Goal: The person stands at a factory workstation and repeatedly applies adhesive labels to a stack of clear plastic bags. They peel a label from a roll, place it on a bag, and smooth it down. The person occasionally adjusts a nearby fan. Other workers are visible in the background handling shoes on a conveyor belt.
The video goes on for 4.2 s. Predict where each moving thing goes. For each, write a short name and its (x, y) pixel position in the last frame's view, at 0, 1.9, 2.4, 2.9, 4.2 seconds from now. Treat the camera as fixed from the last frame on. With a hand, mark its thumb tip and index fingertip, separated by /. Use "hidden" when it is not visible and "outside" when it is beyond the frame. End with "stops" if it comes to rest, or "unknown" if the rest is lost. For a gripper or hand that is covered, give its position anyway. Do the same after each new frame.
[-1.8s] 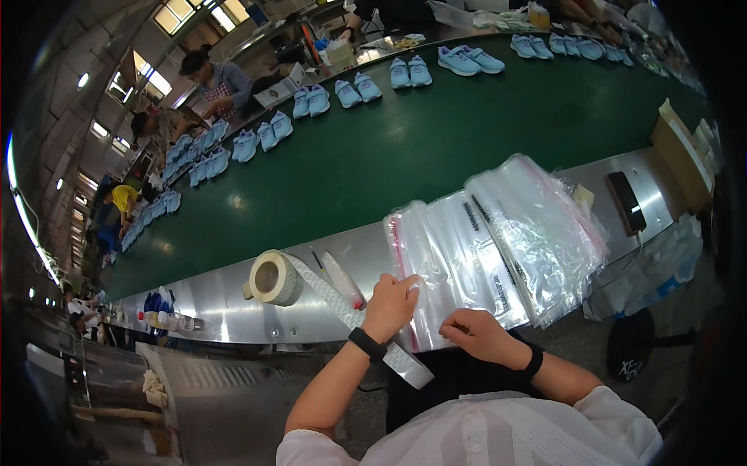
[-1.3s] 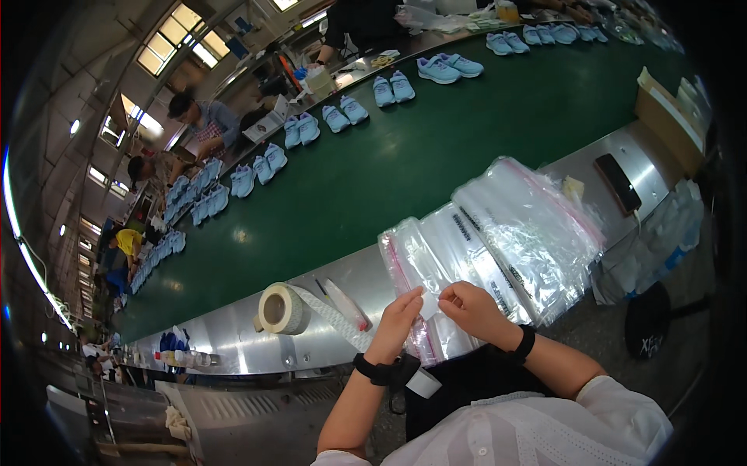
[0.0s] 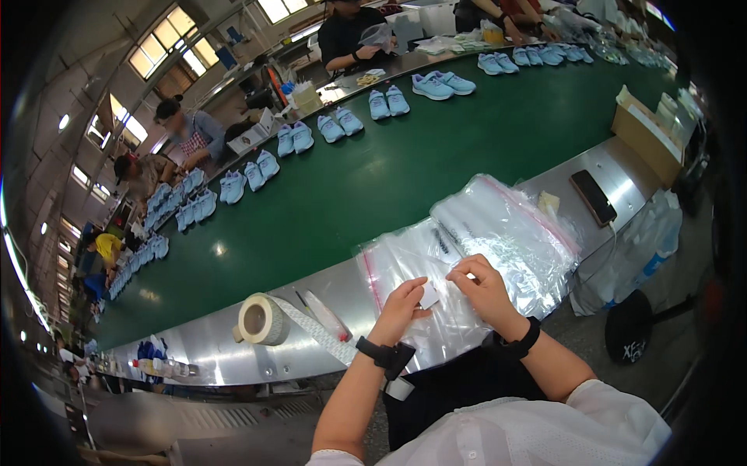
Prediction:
clear plastic bag: (430, 285) (510, 245) stops
left hand: (419, 286)/(428, 284) (336, 380)/(343, 381) (359, 394)/(344, 381) (334, 387)/(337, 382) (381, 299)/(394, 301)
right hand: (455, 279)/(451, 278) (383, 393)/(385, 388) (377, 386)/(375, 388) (384, 381)/(387, 380) (424, 320)/(424, 323)

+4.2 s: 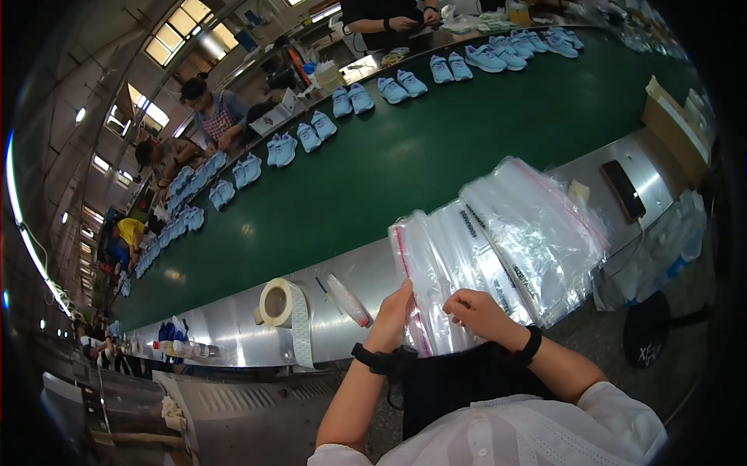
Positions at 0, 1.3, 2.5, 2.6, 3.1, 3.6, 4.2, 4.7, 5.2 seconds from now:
clear plastic bag: (446, 280) (440, 281) (445, 281) (451, 279) (535, 229) (535, 236) stops
left hand: (405, 285)/(419, 287) (380, 299)/(421, 294) (424, 291)/(452, 292) (394, 316)/(423, 311) (320, 374)/(308, 365) (371, 373)/(380, 369) (287, 333)/(294, 329) (395, 390)/(395, 377) (381, 386)/(386, 381)
right hand: (447, 308)/(448, 311) (448, 286)/(448, 293) (461, 345)/(451, 307) (460, 340)/(451, 317) (594, 245)/(592, 246) (443, 351)/(435, 344) (438, 396)/(444, 391) (403, 387)/(404, 386) (403, 384)/(410, 382)

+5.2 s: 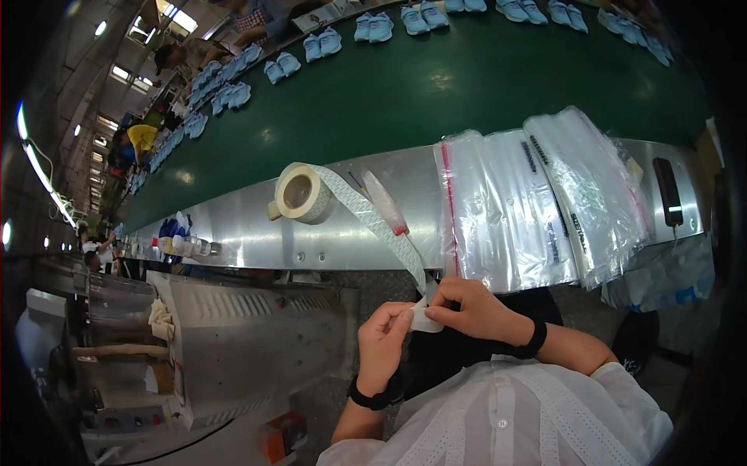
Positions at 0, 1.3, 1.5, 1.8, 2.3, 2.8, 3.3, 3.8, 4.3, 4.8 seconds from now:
small white label: (418, 312) (468, 219) (468, 219) (461, 217) (491, 212) (508, 221) hidden hidden hidden hidden
clear plastic bag: (501, 210) (490, 209) (489, 209) (485, 211) (495, 206) (494, 201) (565, 185) (588, 194) stops
left hand: (405, 311)/(412, 307) (454, 210)/(471, 208) (456, 210)/(472, 209) (447, 211)/(462, 208) (478, 194)/(500, 199) (487, 194)/(505, 206) (318, 291)/(325, 285) (376, 297)/(379, 301) (369, 277)/(381, 275) (425, 316)/(426, 309)
right hand: (431, 314)/(438, 313) (488, 225)/(492, 229) (493, 225)/(493, 230) (503, 217)/(500, 225) (527, 214)/(524, 217) (497, 278)/(503, 239) (612, 199)/(607, 198) (599, 248)/(596, 246) (435, 321)/(432, 317) (430, 309)/(435, 309)

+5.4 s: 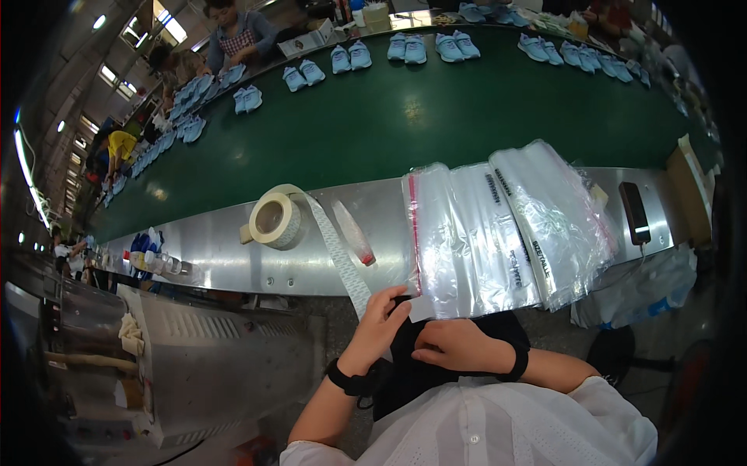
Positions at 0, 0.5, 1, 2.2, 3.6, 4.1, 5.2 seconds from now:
small white label: (420, 309) (429, 275) (437, 241) hidden hidden hidden hidden
clear plastic bag: (467, 240) (463, 241) (452, 237) (461, 239) (554, 220) stops
left hand: (404, 307)/(404, 291) (428, 243)/(436, 234) (424, 237)/(441, 236) (411, 255)/(432, 259) (360, 311)/(366, 304) (383, 324)/(385, 318) (430, 243)/(442, 250)
right hand: (417, 355)/(423, 350) (459, 272)/(459, 273) (462, 248)/(464, 252) (459, 292)/(461, 276) (397, 338)/(391, 332) (389, 322)/(394, 322) (450, 259)/(458, 255)

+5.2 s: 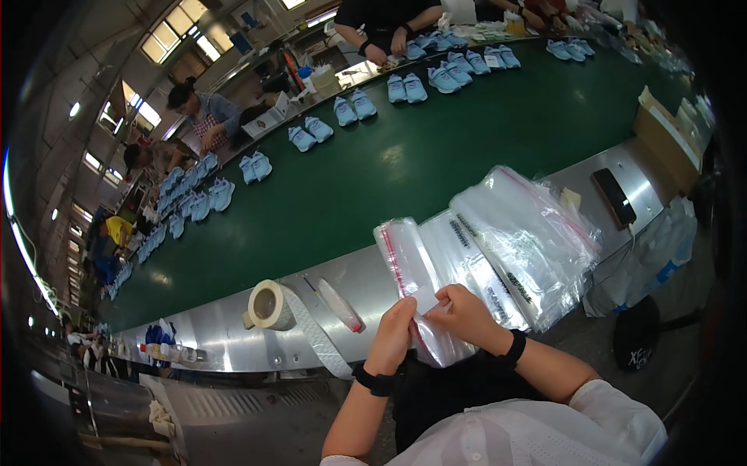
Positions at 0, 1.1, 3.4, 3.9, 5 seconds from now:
clear plastic bag: (430, 289) (428, 287) (434, 279) (439, 288) (526, 241)
left hand: (410, 300)/(424, 302) (406, 301)/(425, 295) (453, 277)/(465, 283) (399, 335)/(423, 331) (360, 384)/(365, 379)
right hand: (431, 310)/(440, 303) (442, 295)/(446, 299) (458, 285)/(453, 276) (452, 323)/(450, 319) (435, 350)/(428, 344)

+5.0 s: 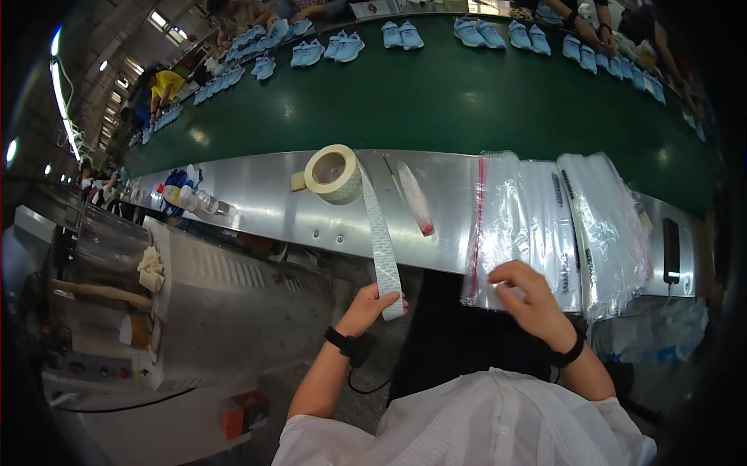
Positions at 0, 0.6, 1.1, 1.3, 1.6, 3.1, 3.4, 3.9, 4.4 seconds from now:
small white label: hidden hidden hidden (444, 313) (428, 308) (515, 216) (509, 226) (525, 230) hidden
clear plastic bag: (522, 231) (522, 231) (522, 231) (522, 231) (522, 231) (517, 224) (524, 227) (517, 227) (540, 235)
left hand: (396, 295)/(400, 291) (323, 205)/(328, 202) (441, 325)/(442, 310) (442, 323)/(446, 315) (418, 306)/(422, 307) (504, 203)/(530, 212) (503, 215)/(520, 223) (518, 213)/(527, 230) (383, 277)/(398, 279)
right hand: (505, 288)/(501, 278) (465, 329)/(478, 330) (455, 321)/(456, 321) (451, 318)/(456, 319) (454, 316)/(459, 317) (514, 247)/(511, 251) (562, 235)/(557, 239) (521, 289)/(537, 244) (560, 257)/(556, 250)

